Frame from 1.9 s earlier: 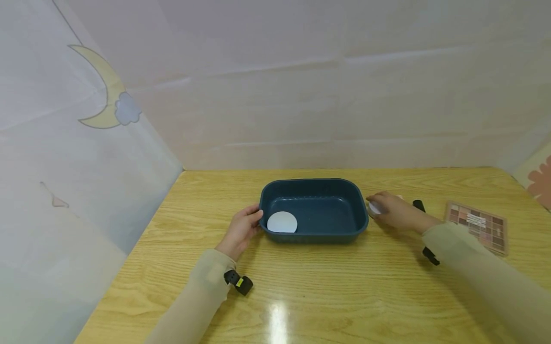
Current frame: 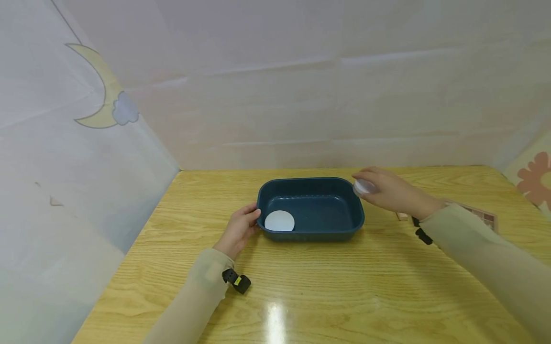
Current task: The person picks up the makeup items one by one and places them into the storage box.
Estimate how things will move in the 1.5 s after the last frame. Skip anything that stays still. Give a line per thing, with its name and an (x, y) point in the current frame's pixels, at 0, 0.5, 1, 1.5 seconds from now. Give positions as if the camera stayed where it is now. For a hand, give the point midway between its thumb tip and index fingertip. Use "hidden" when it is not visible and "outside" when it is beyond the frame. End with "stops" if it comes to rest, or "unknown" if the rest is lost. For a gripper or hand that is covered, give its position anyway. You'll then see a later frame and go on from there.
small round white cosmetic jar: (364, 187) (350, 184) (337, 185) (324, 185)
right hand: (363, 187) (351, 183) (337, 185) (324, 184)

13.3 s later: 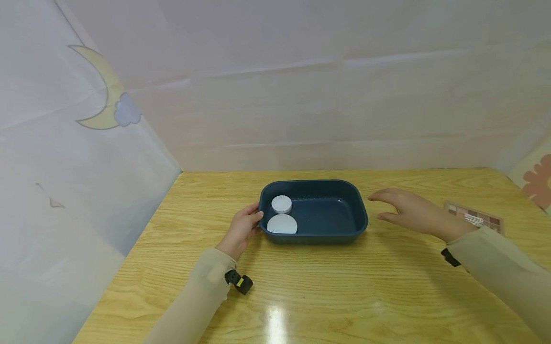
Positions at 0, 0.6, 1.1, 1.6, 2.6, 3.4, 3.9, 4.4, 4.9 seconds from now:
right hand: (379, 209) (391, 211) (397, 213) (410, 214) (428, 218) (443, 222) (453, 222) (466, 222) (476, 223)

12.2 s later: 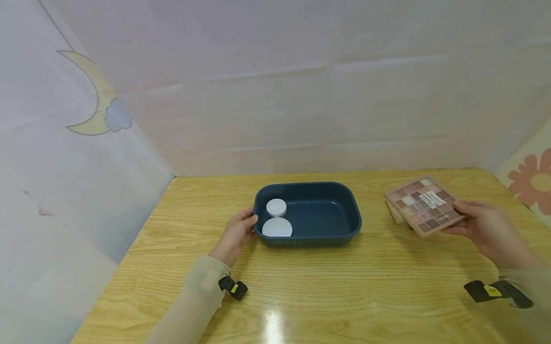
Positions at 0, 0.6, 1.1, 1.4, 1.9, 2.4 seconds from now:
square eyeshadow palette: hidden (409, 203) (399, 201) (391, 201) (379, 201) (371, 200)

